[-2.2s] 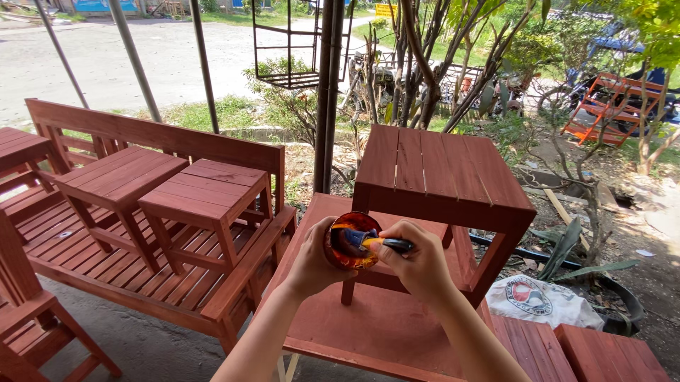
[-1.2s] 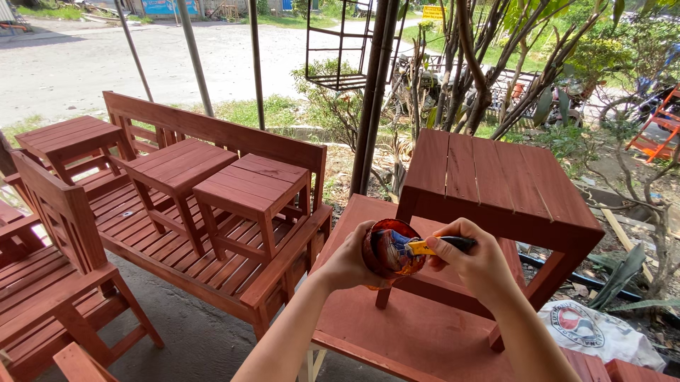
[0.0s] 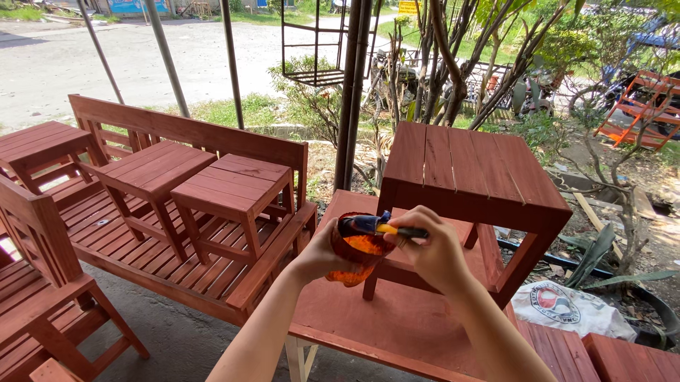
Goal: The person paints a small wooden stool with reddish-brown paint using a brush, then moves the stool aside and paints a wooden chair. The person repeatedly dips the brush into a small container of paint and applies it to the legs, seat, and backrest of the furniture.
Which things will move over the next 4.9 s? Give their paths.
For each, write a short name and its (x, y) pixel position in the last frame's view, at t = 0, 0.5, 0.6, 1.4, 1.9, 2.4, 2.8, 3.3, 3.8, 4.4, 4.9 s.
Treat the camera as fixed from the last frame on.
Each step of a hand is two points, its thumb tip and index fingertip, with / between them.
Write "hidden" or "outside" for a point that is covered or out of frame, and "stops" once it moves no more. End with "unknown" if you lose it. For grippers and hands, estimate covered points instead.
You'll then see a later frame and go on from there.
paintbrush with yellow and black handle: (382, 227) (384, 223) (385, 223) (362, 231) (362, 249) (354, 269) (348, 264) (341, 253) (362, 212) (565, 184) (547, 146)
orange plastic paint cup: (358, 247) (344, 228) (346, 231) (332, 235) (333, 265) (326, 280) (323, 269) (318, 262) (317, 251) stops
left hand: (363, 269)/(358, 222) (347, 258)/(335, 202) (349, 262)/(339, 206) (342, 272)/(330, 221) (339, 299)/(334, 260) (335, 315)/(329, 277) (333, 306)/(319, 264) (316, 272)/(302, 232) (305, 232)/(294, 205) (387, 188)/(379, 165) (443, 189)/(431, 169)
right hand: (385, 240)/(388, 228) (392, 227)/(396, 220) (399, 215)/(400, 214) (373, 222)/(376, 222) (364, 251)/(370, 248) (358, 269)/(363, 266) (350, 265)/(355, 262) (345, 256)/(349, 254) (385, 209)/(387, 211) (616, 184)/(611, 187) (566, 141)/(567, 138)

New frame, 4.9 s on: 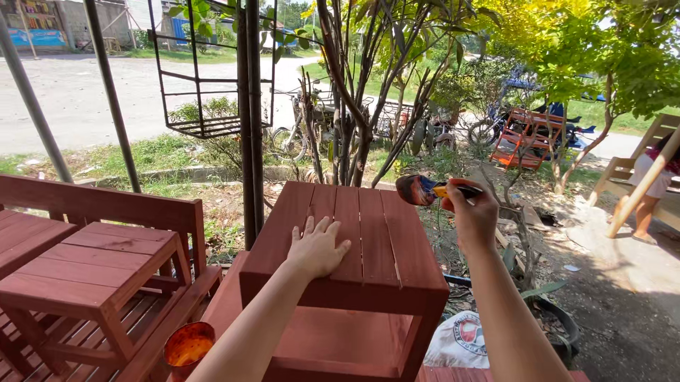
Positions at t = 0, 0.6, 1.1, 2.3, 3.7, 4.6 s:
paintbrush with yellow and black handle: (438, 191) (405, 197) (424, 230) (482, 230) (441, 225) (513, 279)
right hand: (452, 187)/(453, 183) (409, 196)/(411, 195) (433, 232)/(433, 230) (501, 232)/(502, 231) (449, 218)/(455, 228) (545, 275)/(540, 279)

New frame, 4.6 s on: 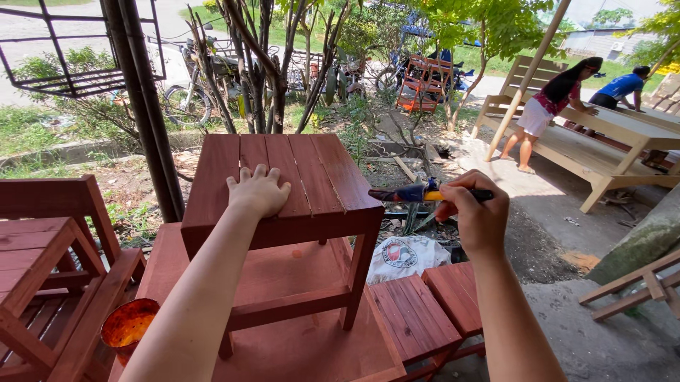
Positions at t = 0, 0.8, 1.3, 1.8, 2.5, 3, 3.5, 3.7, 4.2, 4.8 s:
paintbrush with yellow and black handle: (427, 194) (330, 128) (336, 143) (369, 181) (402, 172) (331, 124) (323, 137) (335, 145) (368, 174) (404, 191)
left hand: (286, 185)/(274, 169) (281, 205)/(269, 189) (282, 202)/(269, 187) (289, 190)/(277, 174) (294, 190)/(283, 176) (265, 202)/(268, 189) (265, 202)/(268, 188) (270, 199)/(272, 185) (279, 190)/(281, 174) (280, 186)/(284, 172)
right hand: (449, 186)/(446, 190) (334, 121)/(338, 125) (340, 134)/(344, 139) (377, 173)/(382, 181) (420, 159)/(420, 164) (335, 111)/(338, 115) (326, 125)/(329, 128) (338, 135)/(343, 137) (377, 162)/(379, 168) (420, 172)/(421, 182)

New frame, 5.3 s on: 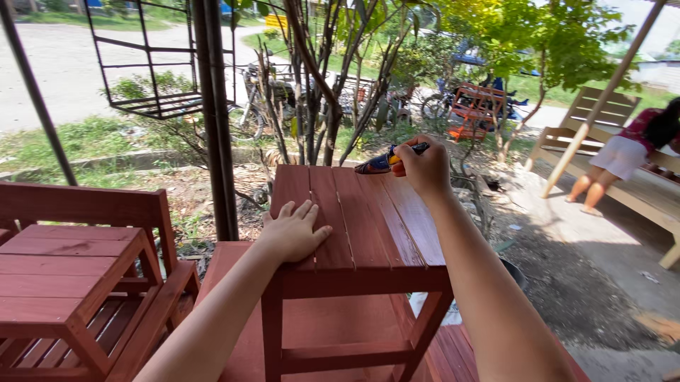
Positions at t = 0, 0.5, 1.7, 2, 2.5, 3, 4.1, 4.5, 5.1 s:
paintbrush with yellow and black handle: (390, 160) (366, 160) (415, 220) (431, 233) (435, 187) (372, 154) (381, 192) (413, 230) (429, 214)
left hand: (328, 229)/(314, 203) (325, 238)/(307, 212) (338, 218)/(324, 200) (337, 216)/(324, 197) (332, 219)/(322, 205) (311, 224)/(309, 210) (311, 216)/(308, 204) (317, 210)/(313, 203) (316, 210)/(309, 197)
right hand: (398, 147)/(399, 152) (372, 148)/(374, 150) (426, 205)/(432, 214) (445, 217)/(449, 228) (459, 169)/(458, 178) (378, 137)/(379, 141) (387, 176)/(391, 183) (426, 219)/(428, 228) (455, 200)/(453, 207)

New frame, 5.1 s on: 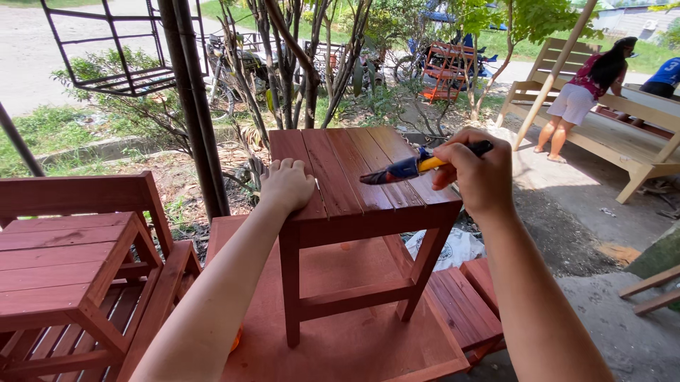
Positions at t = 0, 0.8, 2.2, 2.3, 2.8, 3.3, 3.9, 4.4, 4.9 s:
paintbrush with yellow and black handle: (421, 164) (329, 123) (396, 196) (401, 196) (358, 126) (316, 119) (319, 134) (338, 157) (350, 175)
left hand: (308, 177)/(299, 165) (301, 191)/(282, 164) (298, 171)/(284, 158) (297, 172)/(284, 160) (292, 176)/(278, 160) (293, 184)/(266, 163) (295, 180)/(271, 161) (289, 173)/(266, 158) (279, 172)/(257, 157)
right hand: (444, 148)/(443, 156) (332, 107)/(336, 111) (408, 181)/(410, 190) (415, 180)/(416, 189) (368, 106)/(367, 113) (317, 103)/(322, 109) (322, 120)/(324, 124) (343, 140)/(348, 146) (355, 160)/(360, 169)

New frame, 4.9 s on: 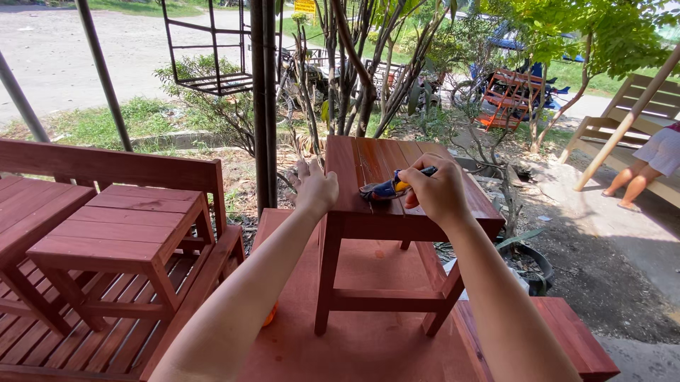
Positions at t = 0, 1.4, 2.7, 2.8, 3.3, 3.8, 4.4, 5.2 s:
paintbrush with yellow and black handle: (396, 185) (386, 132) (386, 176) (388, 182) (412, 190) (372, 131) (360, 140) (355, 172)
left hand: (330, 175)/(311, 159) (303, 165)/(288, 155) (316, 178)/(300, 164) (316, 180)/(300, 168) (314, 178)/(295, 163) (304, 164)/(293, 154) (298, 168)/(286, 157) (298, 174)/(282, 161)
right hand: (404, 171)/(407, 180) (392, 116)/(394, 123) (394, 159)/(397, 167) (395, 165)/(399, 173) (427, 169)/(426, 181) (379, 115)/(380, 122) (364, 126)/(366, 131) (358, 154)/(361, 161)

